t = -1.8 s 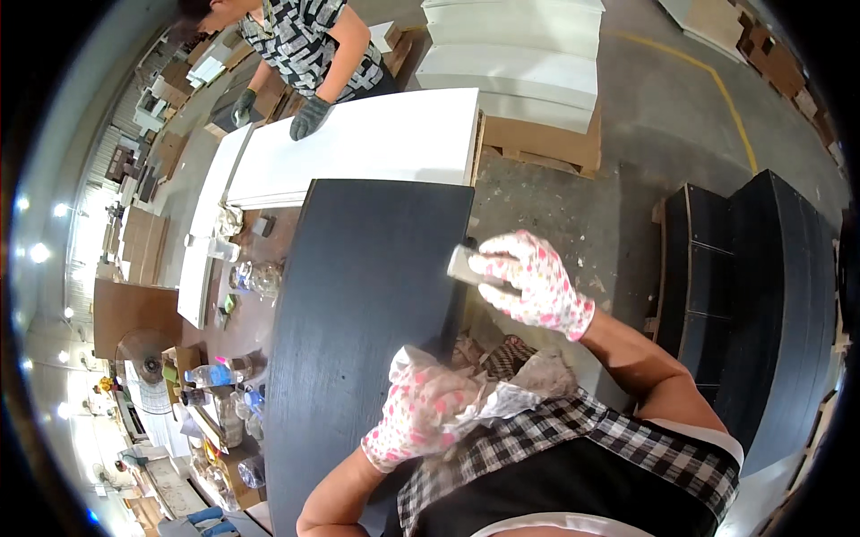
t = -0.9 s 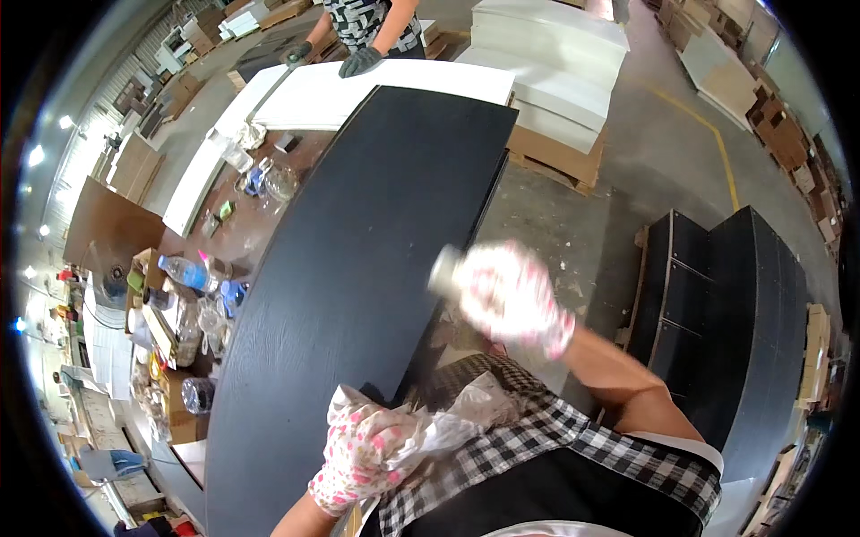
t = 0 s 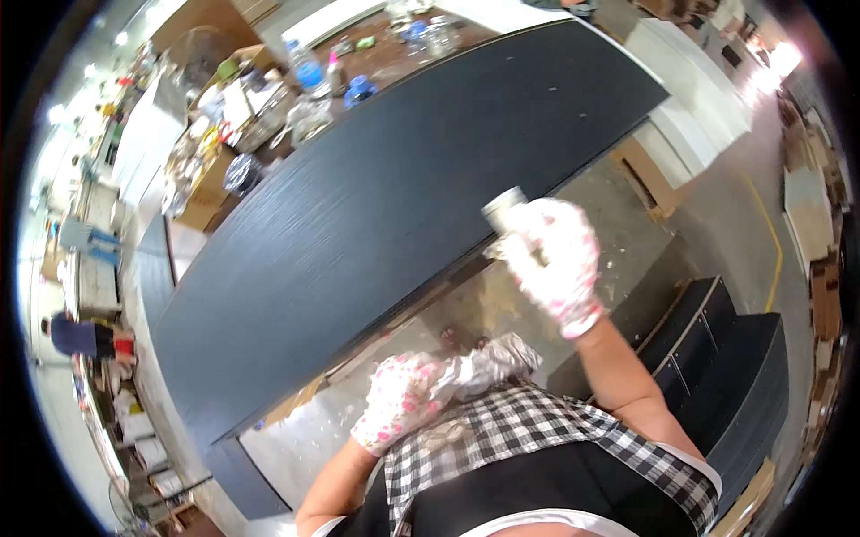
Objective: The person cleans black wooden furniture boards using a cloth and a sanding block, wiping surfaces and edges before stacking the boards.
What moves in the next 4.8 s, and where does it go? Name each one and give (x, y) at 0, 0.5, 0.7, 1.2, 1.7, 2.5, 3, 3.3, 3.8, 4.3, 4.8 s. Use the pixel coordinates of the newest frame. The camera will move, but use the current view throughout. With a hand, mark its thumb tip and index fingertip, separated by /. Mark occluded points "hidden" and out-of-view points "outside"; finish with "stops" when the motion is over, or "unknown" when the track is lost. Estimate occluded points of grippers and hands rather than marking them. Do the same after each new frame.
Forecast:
sanding block: (505, 211) (349, 330) (257, 406) (224, 435) hidden hidden hidden (684, 142) (698, 230) (660, 105) (305, 119)
stained white cloth: (481, 367) (404, 411) (362, 441) (335, 449) (347, 447) (411, 402) (587, 219) (578, 160) (680, 95) (543, 199) (211, 412)
left hand: (445, 395)/(441, 369) (389, 436)/(382, 416) (360, 449)/(353, 430) (338, 460)/(333, 441) (339, 461)/(337, 443) (376, 424)/(371, 403) (546, 239)/(522, 210) (558, 197)/(579, 170) (675, 120)/(691, 109) (558, 245)/(565, 206) (218, 446)/(207, 439)
right hand: (518, 237)/(517, 222) (366, 354)/(356, 341) (278, 419)/(249, 409) (240, 440)/(218, 438) (300, 405)/(287, 381) (482, 267)/(494, 252) (675, 113)/(680, 103) (688, 155)/(692, 146) (698, 238)/(703, 230) (663, 114)/(664, 95) (313, 123)/(293, 92)

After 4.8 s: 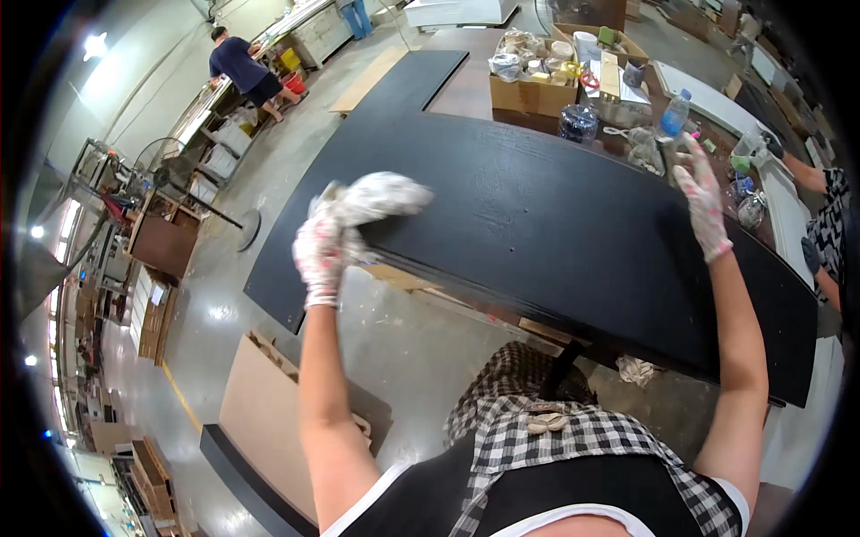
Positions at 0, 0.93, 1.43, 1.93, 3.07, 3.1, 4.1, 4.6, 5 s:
sanding block: (673, 158) hidden hidden (801, 100) (646, 371) (642, 374) (672, 348) (328, 313) (297, 309)
stained white cloth: (370, 204) (605, 327) (637, 44) (371, 11) (268, 253) (262, 271) (298, 296) (211, 397) (214, 445)
black wooden board: (585, 235) (556, 216) (624, 144) (612, 138) (611, 235) (603, 240) (556, 268) (351, 234) (291, 265)
left hand: (338, 227)/(337, 213) (561, 268)/(595, 271) (559, 43)/(572, 19) (341, 36)/(327, 23) (374, 213)/(359, 186) (386, 228)/(371, 200) (302, 310)/(301, 309) (215, 398)/(208, 388) (204, 420)/(197, 417)
right hand: (677, 167)/(682, 136) (740, 138)/(730, 102) unknown

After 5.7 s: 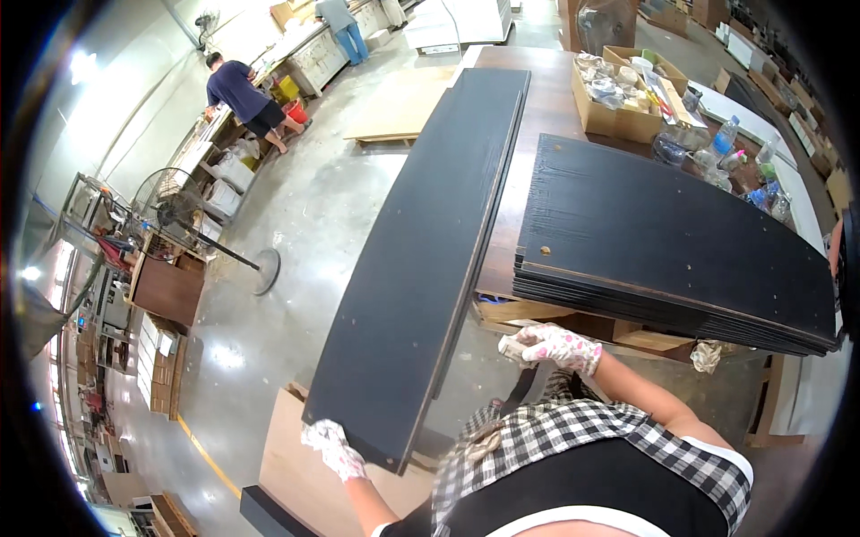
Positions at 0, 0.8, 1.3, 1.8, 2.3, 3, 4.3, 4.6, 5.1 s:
sanding block: (516, 352) (686, 307) (679, 229) (691, 225) (683, 219) (706, 235) (595, 281) (613, 281) (556, 261)
stained white cloth: (320, 434) (339, 377) (289, 304) (463, 270) (419, 289) (404, 203) (476, 216) (488, 215) (481, 217)
black wooden board: (423, 242) (427, 226) (476, 103) stops
left hand: (320, 427)/(309, 424) (347, 360)/(341, 360) (308, 298)/(302, 286) (468, 283)/(463, 264) (409, 304)/(405, 291) (398, 237)/(386, 228) (457, 235)/(455, 225) (468, 232)/(468, 221) (462, 237)/(461, 227)
right hand: (525, 356)/(510, 347) (704, 321)/(673, 287) (694, 242)/(670, 218) (701, 236)/(682, 217) (694, 230)/(670, 210) (712, 249)/(710, 213) (602, 300)/(600, 268) (619, 299)/(617, 270) (567, 272)/(562, 259)

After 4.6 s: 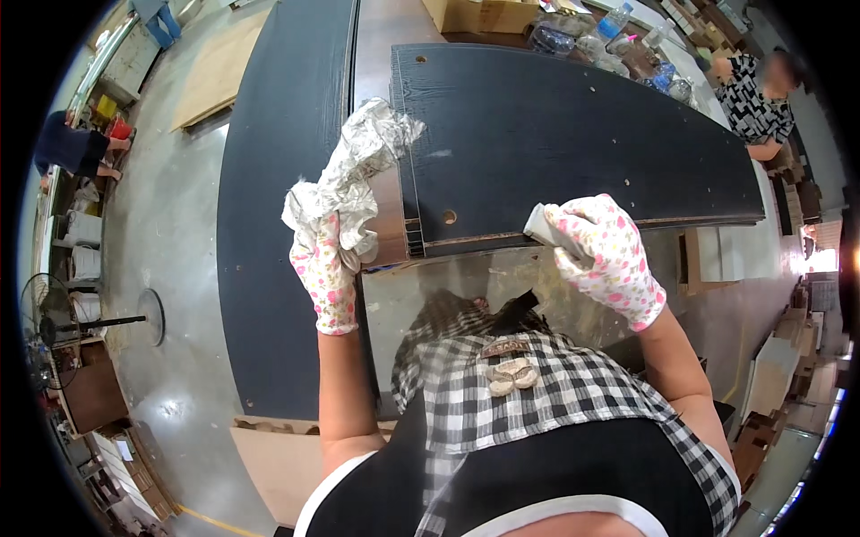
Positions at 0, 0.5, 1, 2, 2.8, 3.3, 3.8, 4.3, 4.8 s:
sanding block: (550, 230) (471, 227) (466, 267) (596, 243) (700, 233) (740, 226) (753, 228) (766, 229) hidden
stained white cloth: (349, 177) (340, 181) (333, 164) (477, 164) (694, 270) (715, 244) (709, 246) (720, 226) (741, 218)
left hand: (331, 212)/(325, 195) (325, 219)/(319, 204) (312, 206)/(299, 188) (438, 217)/(335, 137) (674, 268)/(696, 253) (708, 239)/(717, 232) (702, 244)/(712, 232) (724, 223)/(720, 214) (742, 210)/(744, 201)
right hand: (561, 248)/(555, 216) (491, 238)/(479, 222) (474, 283)/(466, 272) (599, 269)/(602, 242) (699, 246)/(709, 232) (735, 237)/(743, 227) (747, 236)/(757, 229) (763, 235)/(768, 230) (772, 239)/(770, 228)

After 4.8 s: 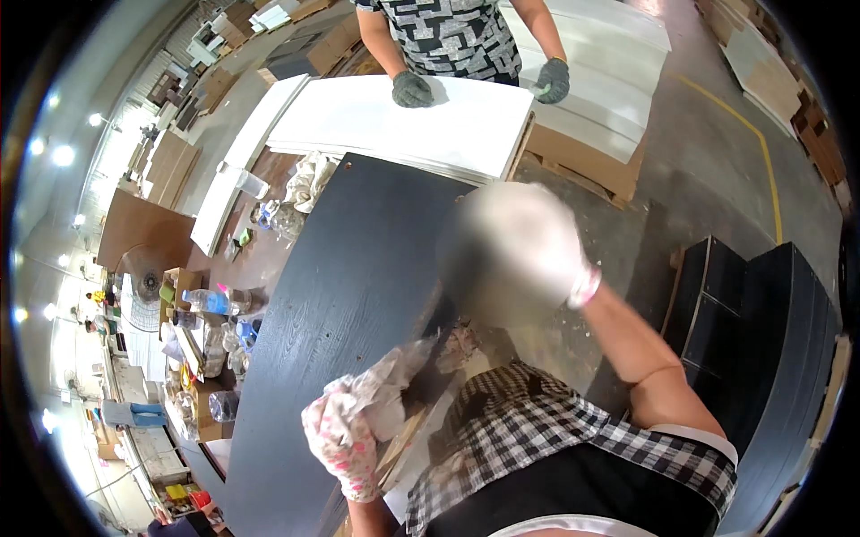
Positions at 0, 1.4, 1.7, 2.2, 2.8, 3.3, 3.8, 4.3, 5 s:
sanding block: hidden (601, 248) (598, 263) (440, 241) (296, 311) (312, 509) (306, 529) outside (348, 394)
stained white cloth: (380, 385) (462, 263) (491, 212) (371, 446) outside outside outside outside (267, 468)
black wooden board: (343, 315) (343, 315) (343, 315) (343, 315) (352, 345) (330, 336) stops
left hand: (354, 403)/(341, 391) (438, 302)/(437, 256) (484, 242)/(490, 205) (355, 475)/(344, 451) outside outside outside outside (292, 494)/(280, 491)
right hand: (523, 212)/(499, 195) (612, 260)/(603, 239) (608, 272)/(602, 249) (459, 246)/(437, 221) (311, 312)/(291, 299) (323, 504)/(306, 511) (311, 525)/(305, 528) outside (360, 399)/(354, 399)

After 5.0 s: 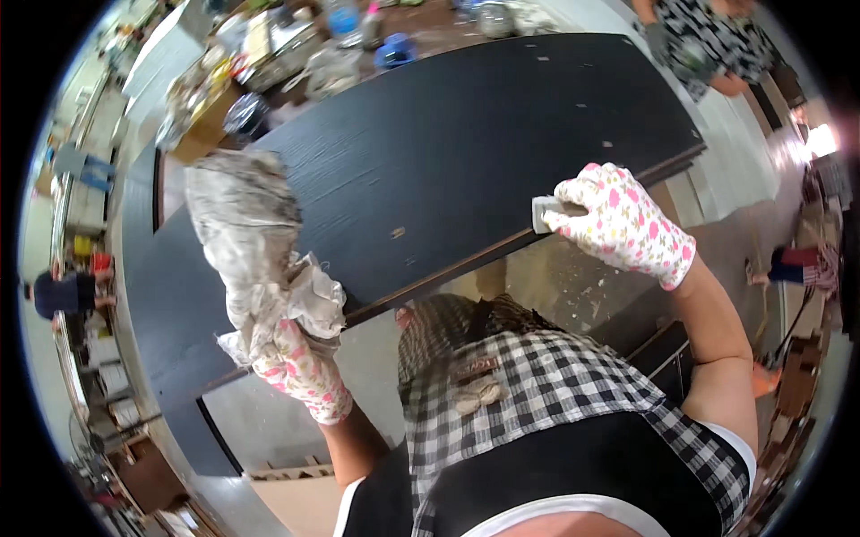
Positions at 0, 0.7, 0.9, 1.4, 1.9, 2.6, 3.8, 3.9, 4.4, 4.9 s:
sanding block: (551, 213) (680, 144) (706, 164) (713, 189) (445, 67) (296, 84) hidden hidden (272, 95) (328, 90)
stained white cloth: (262, 255) (499, 228) (573, 207) (615, 178) (230, 291) (172, 242) (257, 268) (267, 266) (272, 152) (319, 132)
blue cut-off bottle top: (395, 51) (395, 51) (395, 51) (395, 51) (395, 51) (395, 51) hidden hidden (481, 24) (478, 39)
left hand: (281, 324)/(253, 307) (450, 265)/(477, 215) (528, 220)/(573, 179) (586, 207)/(610, 158) (215, 327)/(196, 308) (147, 242)/(149, 235) (284, 188)/(318, 140) (284, 192)/(316, 149) (269, 114)/(278, 82) (325, 108)/(327, 98)
right hand: (569, 230)/(557, 225) (691, 167)/(682, 145) (711, 189)/(712, 165) (713, 208)/(719, 186) (475, 88)/(448, 59) (303, 92)/(298, 62) (391, 41)/(390, 34) (408, 57)/(399, 51) (483, 15)/(479, 7) (410, 94)/(405, 75)

